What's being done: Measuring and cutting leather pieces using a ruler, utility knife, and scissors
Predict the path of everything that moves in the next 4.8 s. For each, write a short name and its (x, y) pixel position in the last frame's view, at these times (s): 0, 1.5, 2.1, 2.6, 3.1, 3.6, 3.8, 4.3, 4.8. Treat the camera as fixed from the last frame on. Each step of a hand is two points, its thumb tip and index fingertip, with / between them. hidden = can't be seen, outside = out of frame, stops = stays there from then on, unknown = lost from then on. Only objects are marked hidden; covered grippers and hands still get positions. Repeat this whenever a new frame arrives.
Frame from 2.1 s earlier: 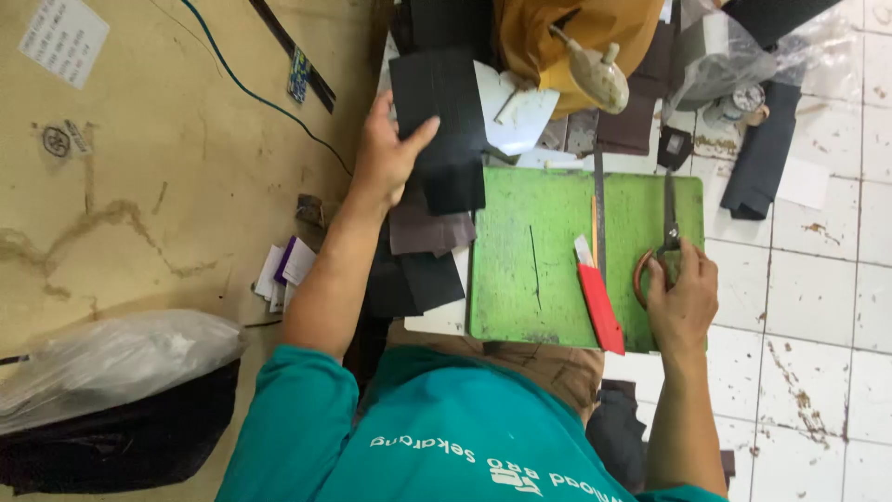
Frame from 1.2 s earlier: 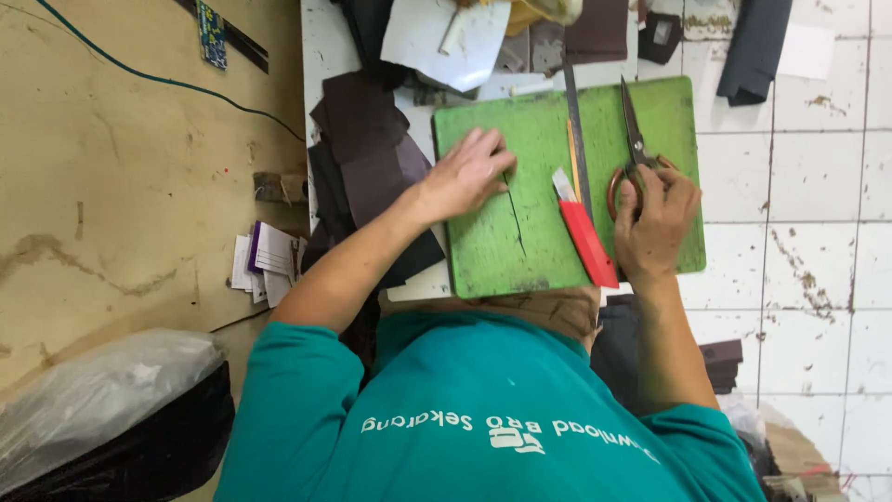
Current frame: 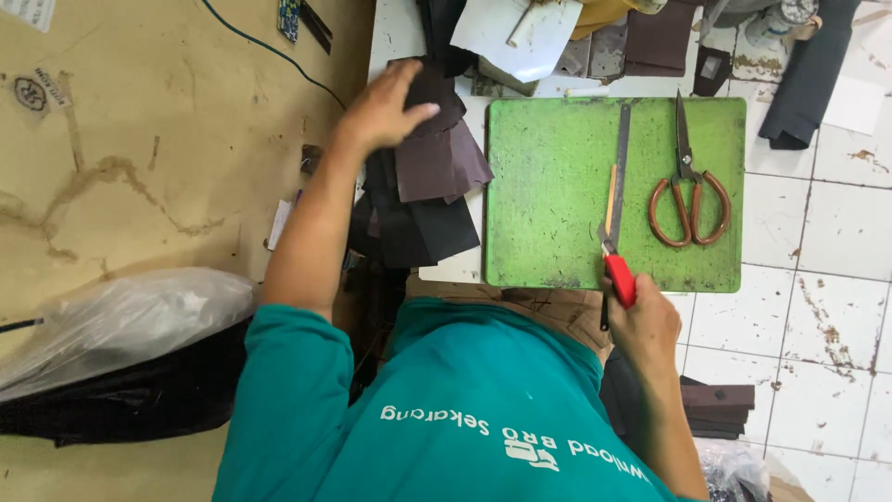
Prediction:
red utility knife: (619, 275) (634, 314) (561, 297) stops
metal ruler with orange strip: (616, 209) (621, 203) (552, 178) stops
brown leather card-slot panel: (433, 137) (527, 219) stops
left hand: (435, 109)/(416, 60) (524, 167)/(525, 160) (541, 234)/(539, 169) (539, 234)/(548, 176) stops
right hand: (605, 286)/(629, 295) (599, 302)/(619, 283) (552, 304)/(564, 270) stops

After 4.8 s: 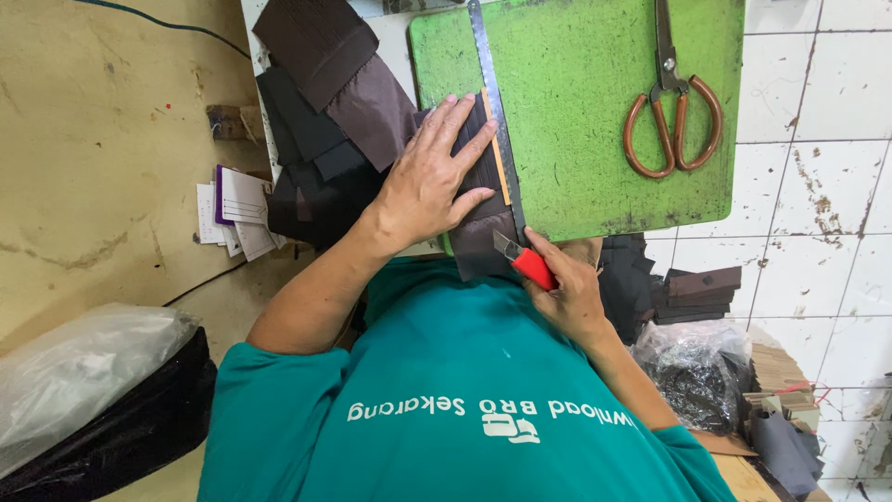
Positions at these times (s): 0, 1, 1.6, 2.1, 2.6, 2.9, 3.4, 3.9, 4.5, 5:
red utility knife: (528, 264) (534, 258) (595, 218) (538, 134) (522, 129) (543, 254) (544, 150) (527, 157) (547, 175) (526, 157)
metal ruler with orange strip: (498, 123) (507, 123) (510, 134) (501, 113) (498, 119) (506, 135) (505, 140) (502, 133) (505, 145) (500, 125)
left hand: (489, 195)/(495, 126) (519, 202)/(501, 126) (517, 204)/(502, 134) stops
right hand: (521, 272)/(523, 235) (519, 267)/(524, 232) (567, 248)/(589, 206) (526, 189)/(538, 136) (519, 185)/(521, 134) (534, 308)/(548, 274) (537, 196)/(545, 141) (521, 210)/(519, 156) (543, 215)/(548, 163) (526, 218)/(529, 159)

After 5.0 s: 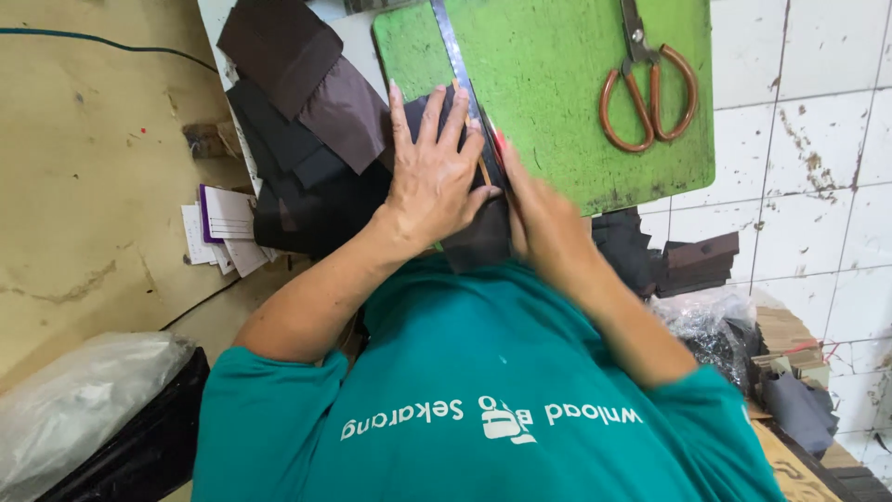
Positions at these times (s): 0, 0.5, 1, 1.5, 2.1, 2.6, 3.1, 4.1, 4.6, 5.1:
scissors with copper-brown handles: (641, 56) (641, 56) (641, 56) (641, 56) (649, 65) (540, 260) (533, 257) stops
red utility knife: (498, 141) (530, 214) (574, 146) (542, 187) stops
metal ruler with orange strip: (471, 112) (529, 87) stops
brown leather card-slot panel: (459, 181) (463, 188) (476, 192) (487, 158) (432, 131) (429, 137) (418, 156) stops
left hand: (497, 192)/(476, 124) (475, 177)/(424, 88) (457, 162)/(448, 142) (495, 181)/(464, 130) (440, 167)/(398, 109) (431, 175)/(387, 109) (429, 182)/(376, 104) (423, 194)/(372, 121) stops
right hand: (511, 204)/(507, 145) (504, 262)/(535, 203) (558, 187)/(588, 141) (537, 139)/(541, 151) (647, 112)/(658, 61) (540, 297)/(509, 267) (516, 288)/(506, 256) (518, 295)/(505, 254) stops

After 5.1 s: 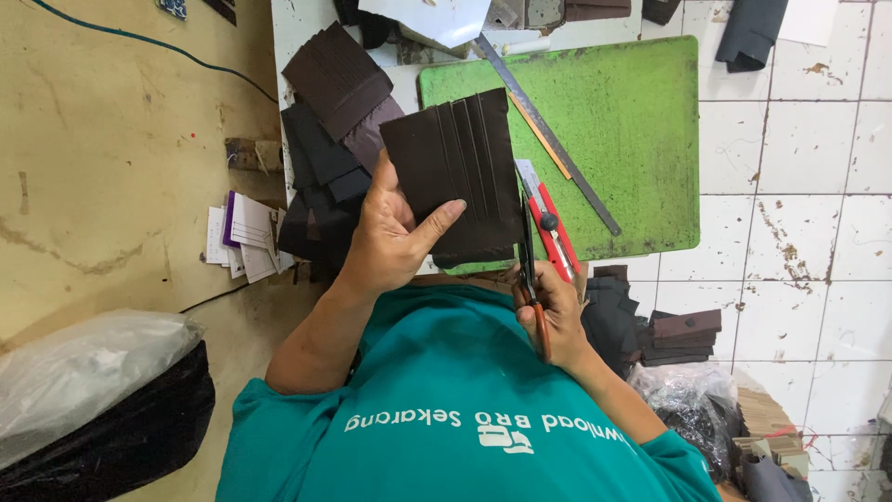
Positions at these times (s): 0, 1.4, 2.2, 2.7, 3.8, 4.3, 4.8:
brown leather card-slot panel: (454, 174) (453, 179) (456, 178) (460, 186) stops
left hand: (456, 201)/(426, 135) (452, 204)/(425, 139) (454, 199)/(429, 133) (458, 205)/(435, 139) (457, 216)/(436, 150) (459, 213)/(435, 143) (462, 208)/(441, 144)
right hand: (518, 313)/(509, 279) (514, 308)/(508, 274) (515, 305)/(512, 272) (520, 297)/(508, 266) stops

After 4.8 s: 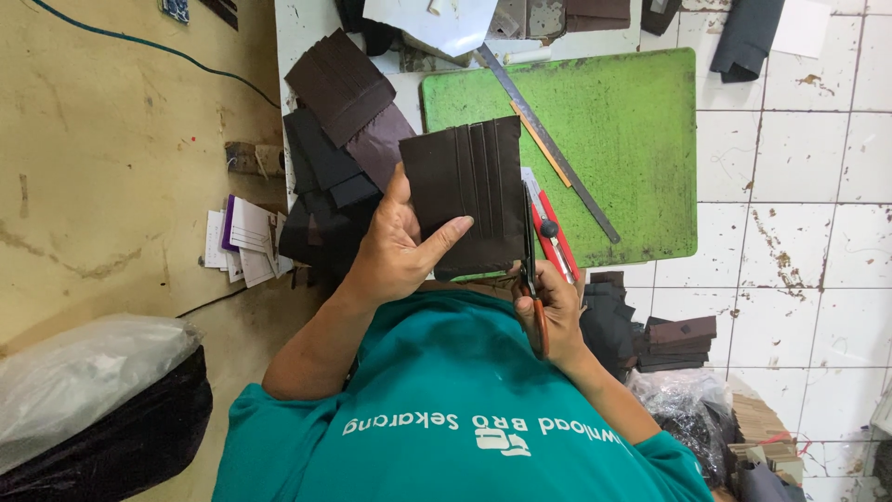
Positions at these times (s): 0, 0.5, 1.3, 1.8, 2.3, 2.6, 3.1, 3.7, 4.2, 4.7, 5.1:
scissors with copper-brown handles: (532, 273) (537, 261) (540, 249) (541, 245) (563, 232) (622, 165) (614, 137) stops
brown leather card-slot panel: (467, 197) (485, 209) (495, 223) (495, 227) (471, 211) (425, 158) (432, 163) (548, 158) outside outside hidden
left hand: (466, 215)/(447, 151) (475, 231)/(457, 162) (481, 242)/(471, 178) (477, 247)/(468, 184) (455, 213)/(423, 147) (427, 195)/(381, 164) (441, 186)/(380, 147) (503, 198)/(464, 139) (516, 195)/(491, 140) (507, 197)/(487, 143) (505, 196)/(486, 144)
right hand: (518, 300)/(512, 273) (533, 289)/(512, 275) (533, 270)/(518, 256) (544, 267)/(526, 253) (556, 259)/(539, 240) (588, 186)/(628, 162) (604, 166)/(619, 140) (565, 159)/(580, 130) outside (560, 254)/(567, 239) outside

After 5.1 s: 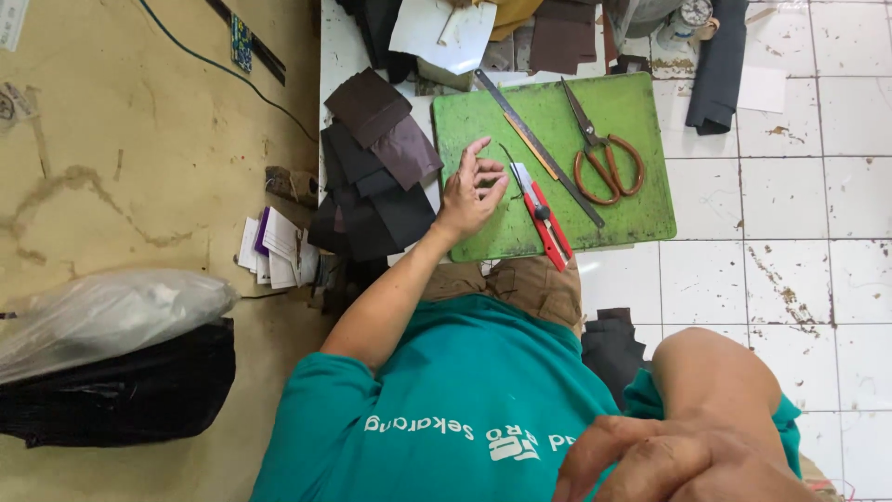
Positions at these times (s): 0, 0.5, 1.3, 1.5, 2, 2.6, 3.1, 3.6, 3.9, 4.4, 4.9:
red utility knife: (542, 216) (542, 216) (561, 199) (583, 201) (580, 222) (643, 225) (606, 238) (583, 244) (574, 248) (565, 250) (570, 263)
metal ruler with orange strip: (538, 146) (538, 146) (538, 146) (530, 133) (526, 143) (554, 160) (550, 157) (547, 159) stops
brown leather card-slot panel: (382, 125) (382, 125) (382, 125) (382, 125) (382, 125) (382, 125) (388, 122) (388, 126) (388, 132) (425, 120) (471, 203)
thin curled brown leather offcut strip: (509, 158) (509, 158) (509, 158) (520, 174) hidden hidden hidden hidden hidden hidden hidden
left hand: (503, 180)/(485, 137) (504, 183)/(487, 139) (498, 163)/(509, 136) (498, 175)/(506, 161) (505, 253)/(502, 261) (534, 289)/(552, 277) (386, 106)/(339, 66) (384, 117)/(338, 76) (382, 123)/(341, 85) (405, 104)/(398, 80) (456, 158)/(456, 141)
right hand: (646, 348)/(628, 345) (675, 372)/(606, 380) (557, 227)/(568, 210) (573, 215)/(586, 197) (572, 240)/(588, 234) (602, 246)/(604, 226) (574, 248)/(578, 234) (558, 249)/(572, 225) (549, 252)/(560, 228) (543, 253)/(562, 222) (552, 257)/(561, 230)

